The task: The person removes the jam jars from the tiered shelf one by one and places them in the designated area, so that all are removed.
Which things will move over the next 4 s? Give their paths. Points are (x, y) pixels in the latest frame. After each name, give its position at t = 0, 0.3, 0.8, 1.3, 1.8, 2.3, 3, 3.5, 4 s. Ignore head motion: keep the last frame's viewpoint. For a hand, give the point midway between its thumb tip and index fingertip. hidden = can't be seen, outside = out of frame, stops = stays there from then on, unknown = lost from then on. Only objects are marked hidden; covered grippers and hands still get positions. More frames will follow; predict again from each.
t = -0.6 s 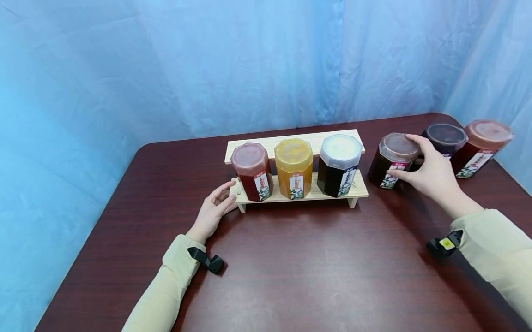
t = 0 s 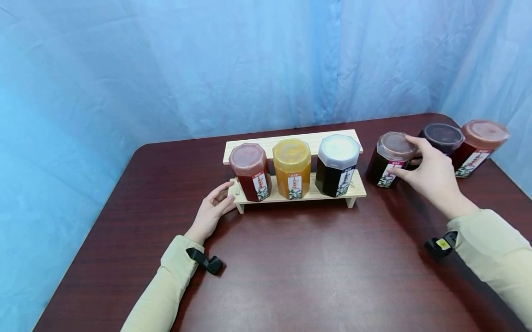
right hand: (401, 153) (400, 150) (401, 147) (402, 148) (408, 150) (406, 157) (385, 167) (372, 168) (360, 162)

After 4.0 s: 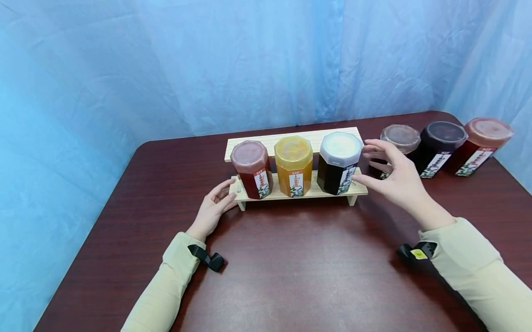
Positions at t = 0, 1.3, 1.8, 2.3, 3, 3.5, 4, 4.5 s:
dark jam jar with white lid: (339, 163) (339, 164) (338, 164) (338, 164) (338, 164) (343, 161) (363, 160) (387, 164)
right hand: (362, 160) (343, 159) (343, 160) (343, 159) (342, 159) (349, 156) (370, 155) (395, 159)

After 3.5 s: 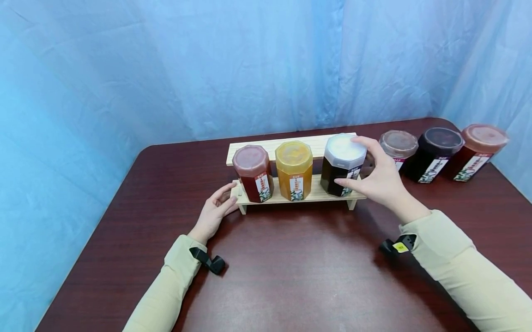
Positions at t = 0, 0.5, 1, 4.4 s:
dark jam jar with white lid: (343, 165) (362, 164) (385, 168) hidden
right hand: (348, 160) (369, 160) (393, 164) unknown

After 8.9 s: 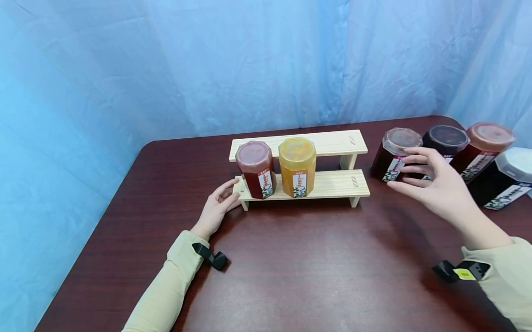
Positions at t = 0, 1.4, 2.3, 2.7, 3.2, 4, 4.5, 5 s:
yellow jam jar: (298, 168) (298, 168) (297, 167) (297, 168) (297, 167) (298, 167) (300, 166) (311, 167)
right hand: (398, 168) (312, 166) (303, 168) (302, 167) (301, 167) (301, 166) (304, 164) (314, 164)

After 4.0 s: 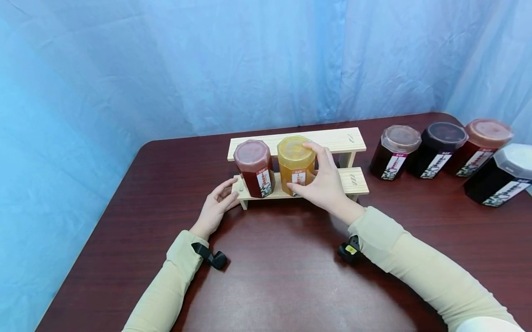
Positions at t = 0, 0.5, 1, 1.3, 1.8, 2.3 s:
yellow jam jar: (297, 166) (299, 164) (310, 165) (321, 168) (342, 173) (364, 172)
right hand: (300, 164) (302, 162) (313, 163) (324, 167) (347, 171) (369, 170)

